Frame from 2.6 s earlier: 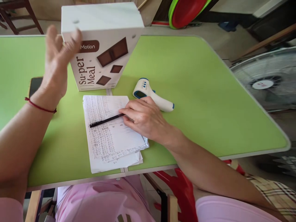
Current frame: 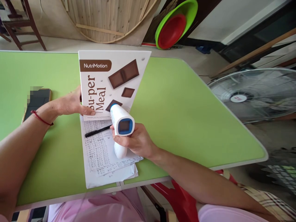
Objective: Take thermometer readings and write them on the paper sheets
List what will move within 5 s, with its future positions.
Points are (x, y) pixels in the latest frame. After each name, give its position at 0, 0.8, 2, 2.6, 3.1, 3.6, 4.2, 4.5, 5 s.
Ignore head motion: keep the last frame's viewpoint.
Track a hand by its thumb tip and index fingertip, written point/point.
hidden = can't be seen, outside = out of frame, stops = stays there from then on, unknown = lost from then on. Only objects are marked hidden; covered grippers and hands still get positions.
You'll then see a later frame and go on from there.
white NutriMotion Super Meal box: (111, 84) (110, 83) (114, 76) (109, 80) (113, 78) (116, 76) stops
white and blue infrared thermometer: (122, 126) (122, 125) (140, 110) (146, 110) stops
black pen: (102, 129) (102, 129) (102, 129) (105, 126) (156, 122) (139, 130) (132, 123) stops
left hand: (100, 117)/(102, 102) (100, 116)/(106, 98) (103, 113)/(101, 90) (93, 118)/(87, 92) (96, 125)/(90, 95) (94, 120)/(87, 97) (96, 122)/(92, 86) stops
right hand: (111, 138)/(120, 139) (110, 137)/(120, 137) (139, 122)/(147, 118) (119, 124)/(120, 129) (121, 122)/(123, 123) (112, 127)/(114, 125) (109, 122)/(113, 128) stops

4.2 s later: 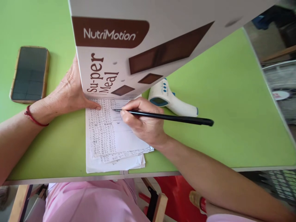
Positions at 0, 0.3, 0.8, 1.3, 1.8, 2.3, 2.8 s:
left hand: (104, 108)/(103, 60) (103, 108)/(103, 65) (106, 107)/(103, 64) (103, 107)/(100, 57) (101, 107)/(100, 53) stops

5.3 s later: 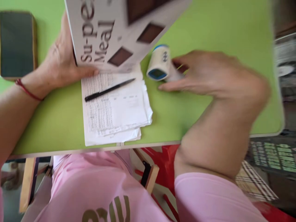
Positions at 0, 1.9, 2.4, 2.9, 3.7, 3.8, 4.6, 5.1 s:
white and blue infrared thermometer: (164, 67) (132, 68) (148, 68) (184, 41) (166, 54) stops
black pen: (110, 89) (110, 89) (110, 89) (110, 89) (110, 89) (110, 89) (186, 80) (163, 81)
right hand: (157, 87)/(171, 75) (117, 94)/(118, 90) (131, 96)/(129, 87) (154, 86)/(160, 70) (152, 67)/(152, 66) (141, 72)/(135, 74) (131, 81)/(134, 80) (121, 81)/(125, 79)

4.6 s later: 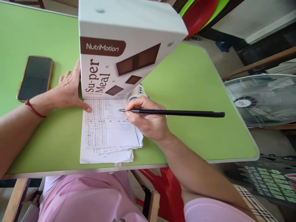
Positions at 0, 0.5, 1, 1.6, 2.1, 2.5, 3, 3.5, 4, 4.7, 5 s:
black pen: (167, 112) (150, 111) (146, 114) (142, 115) (145, 113) (144, 114) (145, 114) (145, 114) (149, 112) (147, 113) (147, 113)
left hand: (98, 113)/(90, 70) (101, 98)/(90, 66) (99, 108)/(92, 67) (100, 110)/(93, 67) (101, 110)/(94, 69) (100, 110)/(95, 68) (101, 110)/(95, 70) (98, 109)/(96, 68) (99, 109)/(95, 66) stops
right hand: (125, 112)/(127, 111) (117, 110)/(121, 109) (117, 110)/(119, 112) (115, 111)/(118, 113) (117, 109)/(119, 113) (117, 110)/(119, 114) (118, 110)/(120, 114) (118, 110)/(121, 114) stops

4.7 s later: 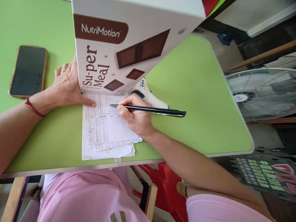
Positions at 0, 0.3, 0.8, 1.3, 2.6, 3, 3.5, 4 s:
white NutriMotion Super Meal box: (125, 47) (125, 47) (124, 47) (125, 47) (121, 49) (119, 50) (117, 33) (115, 54)
white and blue infrared thermometer: (147, 93) (147, 93) (147, 93) (147, 93) (147, 93) (145, 93) (220, 73) (126, 109)
black pen: (148, 109) (147, 109) (148, 108) (146, 108) (105, 121) (98, 120) stops
left hand: (98, 107)/(91, 62) (98, 105)/(92, 61) (98, 106)/(91, 62) (96, 109)/(92, 67) (94, 109)/(90, 69) (100, 96)/(90, 59) (97, 82)/(81, 60) (96, 90)/(88, 72)
right hand: (118, 105)/(121, 109) (118, 105)/(120, 109) (119, 105)/(121, 109) (118, 104)/(120, 108) (123, 110)/(117, 114) (132, 108)/(138, 96) (163, 104)/(161, 89) (114, 124)/(121, 122)

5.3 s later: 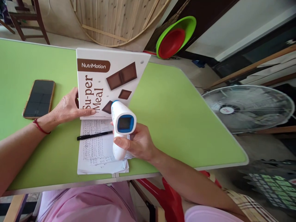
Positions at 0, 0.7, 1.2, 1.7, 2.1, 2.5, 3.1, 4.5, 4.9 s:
white NutriMotion Super Meal box: hidden (107, 80) (110, 79) (112, 79) (112, 76) stops
white and blue infrared thermometer: (122, 125) (132, 110) stops
black pen: (97, 135) (97, 135) (100, 131) (153, 117) (139, 126) (136, 126) (137, 125) (140, 124) (140, 124)
right hand: (110, 139)/(118, 137) (132, 121)/(134, 116) (117, 127)/(114, 125) (121, 117)/(122, 118) (112, 122)/(115, 124) (111, 122)/(113, 125) (111, 121)/(114, 124) (114, 121)/(116, 124) (115, 121)/(117, 124)

